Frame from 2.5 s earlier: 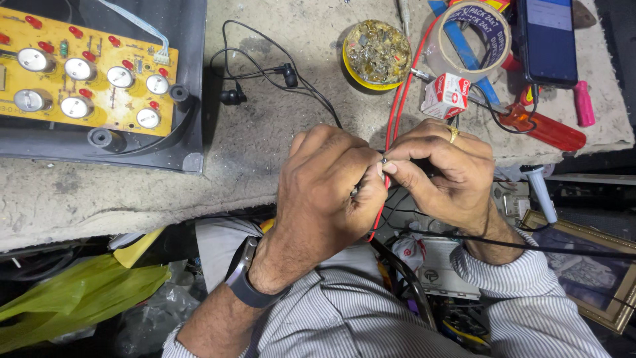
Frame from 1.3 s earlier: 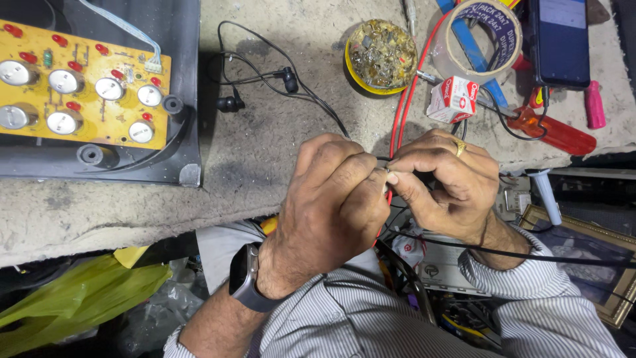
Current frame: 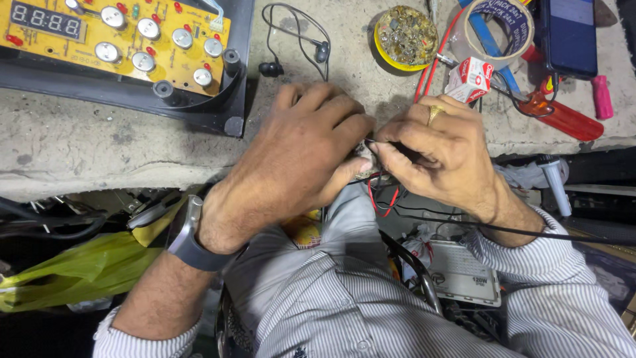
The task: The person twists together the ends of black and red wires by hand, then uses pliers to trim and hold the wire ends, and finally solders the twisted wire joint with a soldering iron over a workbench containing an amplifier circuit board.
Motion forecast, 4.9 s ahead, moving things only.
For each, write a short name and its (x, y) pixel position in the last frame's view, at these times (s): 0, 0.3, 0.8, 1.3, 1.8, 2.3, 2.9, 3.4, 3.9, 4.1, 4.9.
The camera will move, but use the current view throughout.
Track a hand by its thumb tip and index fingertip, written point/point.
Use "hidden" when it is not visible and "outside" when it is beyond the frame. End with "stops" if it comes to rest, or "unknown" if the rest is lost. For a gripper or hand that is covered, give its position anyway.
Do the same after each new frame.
left hand: (370, 163)/(368, 125) (363, 144)/(359, 131) (366, 139)/(365, 131) (374, 148)/(372, 136) (372, 152)/(367, 145) (374, 144)/(370, 131) (374, 143)/(376, 130) (370, 139)/(376, 127) (373, 136)/(375, 128) (374, 137)/(375, 126) (375, 142)/(378, 126)
right hand: (379, 151)/(384, 138) (377, 147)/(388, 137) (382, 137)/(395, 130) (381, 140)/(395, 141) (379, 145)/(392, 143) (386, 141)/(394, 128) (387, 143)/(393, 135) (383, 140)/(391, 128) (386, 136)/(393, 125) (389, 136)/(394, 128) (391, 138)/(393, 128)

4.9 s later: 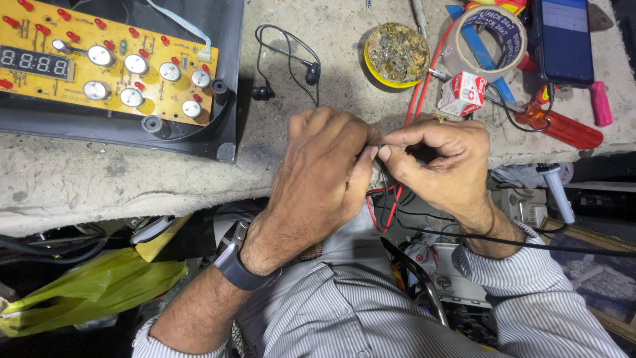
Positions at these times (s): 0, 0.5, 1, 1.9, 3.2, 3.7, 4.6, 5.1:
black wired earphones: (316, 101) (313, 96) (301, 100) (300, 107) (306, 112) (311, 112) (320, 94) (318, 95)
red-handled needle-nose pliers: hidden hidden hidden hidden hidden hidden outside (571, 97)
dark blue smartphone: (565, 38) (565, 38) (565, 38) (553, 21) (589, 79) stops
left hand: (371, 157)/(373, 140) (354, 147)/(356, 136) (326, 148)/(325, 138) (322, 154)/(318, 149) (333, 162)/(331, 155) (340, 165)/(339, 157) (354, 144)/(357, 136) (352, 144)/(355, 135)
right hand: (388, 149)/(390, 140) (394, 152)/(402, 119) outside (494, 83)/(595, 9) outside unknown

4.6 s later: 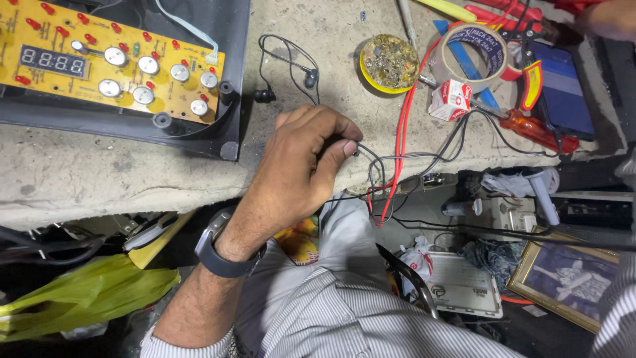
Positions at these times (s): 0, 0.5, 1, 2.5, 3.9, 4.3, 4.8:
black wired earphones: (317, 99) (315, 101) (307, 101) stops
red-handled needle-nose pliers: (574, 5) (551, 106) (398, 152) (391, 155) (397, 158) (401, 155) (401, 155)
left hand: (350, 148)/(353, 140) (348, 147)/(350, 139) (324, 141)/(325, 132) (319, 151)/(322, 140) (331, 155)/(335, 146) (332, 153)/(335, 143) (333, 149)/(333, 140)
right hand: (540, 24)/outside (514, 138)/(533, 99) (425, 192)/(428, 123) (418, 184)/(424, 138) (428, 174)/(440, 152) (430, 178)/(437, 140) (430, 183)/(433, 144)

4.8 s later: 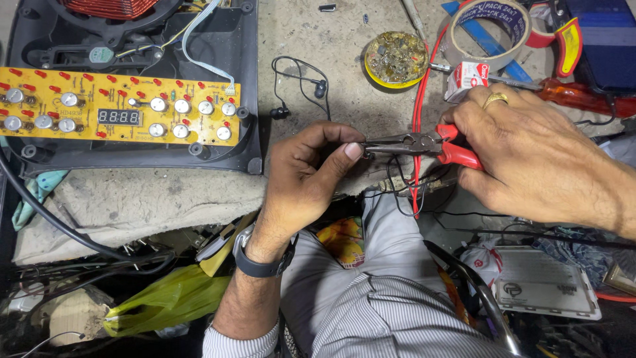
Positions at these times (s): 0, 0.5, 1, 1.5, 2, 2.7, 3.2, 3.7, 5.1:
red-handled needle-nose pliers: (432, 145) (433, 146) (432, 146) (432, 148) (433, 147) (436, 147) (440, 148) (438, 140) (447, 139)
left hand: (357, 150)/(357, 141) (357, 149)/(357, 141) (357, 151)/(357, 143) (357, 154)/(358, 144) (357, 157)/(359, 147) (359, 154)/(364, 144) (363, 157)/(366, 147) (361, 146)/(362, 138) (372, 143)/(372, 135)
right hand: (469, 171)/(466, 129) (469, 174)/(464, 132) (464, 175)/(463, 130) (460, 172)/(462, 137) (465, 170)/(461, 136) (468, 166)/(468, 137) (474, 166)/(473, 137) (473, 163)/(473, 126) (476, 157)/(489, 118)

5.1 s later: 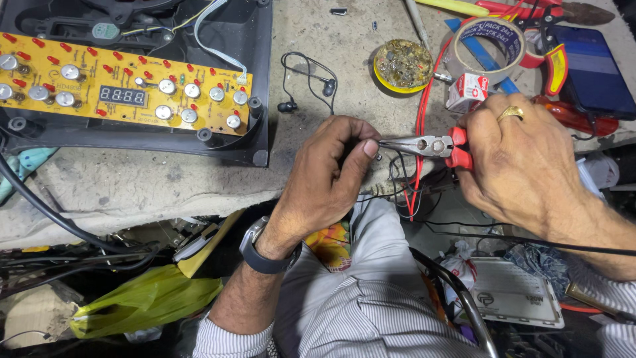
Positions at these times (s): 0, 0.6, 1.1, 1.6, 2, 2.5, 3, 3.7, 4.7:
black wired earphones: (332, 109) (332, 106) (330, 95) (366, 143) (365, 147) (367, 143) (366, 147) (368, 113) (367, 112)
red-handled needle-nose pliers: (444, 146) (500, 44) outside (486, 14) stops
left hand: (372, 146)/(372, 138) (372, 141)/(375, 131) (368, 141)/(367, 104) (353, 132)/(342, 81) (408, 192)/(396, 157) (396, 174)/(395, 153) (397, 176)/(399, 158) (363, 148)/(382, 151) (373, 149)/(381, 141)
right hand: (466, 167)/(480, 130) (498, 82)/(533, 35) (454, 8)/outside (413, 141)/(407, 146) (425, 169)/(411, 155) (415, 181)/(407, 161) (425, 166)/(420, 127) (397, 143)/(393, 120) (398, 152)/(394, 109)

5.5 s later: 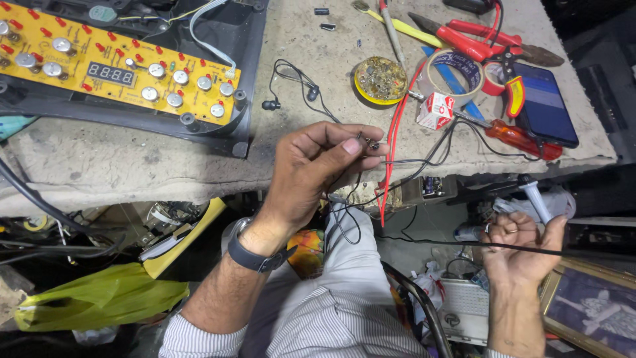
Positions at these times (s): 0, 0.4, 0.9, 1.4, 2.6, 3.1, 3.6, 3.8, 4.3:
black wired earphones: (336, 119) (333, 111) (332, 112) (333, 112) (314, 100) (299, 114) (312, 96) stops
soldering iron with pale blue handle: (534, 197) (537, 191) (633, 231) (521, 163) (619, 205) (598, 256) (530, 207) (529, 198) hidden
left hand: (350, 144)/(366, 140) (357, 130)/(368, 137) (361, 134)/(372, 141) (360, 134)/(370, 142) (331, 124)/(338, 127) (296, 87)/(291, 98) (306, 183)/(309, 176) (310, 184)/(317, 177) (302, 151)/(308, 144)
right hand: (570, 223)/(520, 225) (562, 195)/(540, 193) outside (577, 180)/(549, 187) outside/(619, 242) (634, 273)/(619, 279) (502, 211)/(480, 215) (546, 205)/(530, 220) (502, 76)/(527, 69)

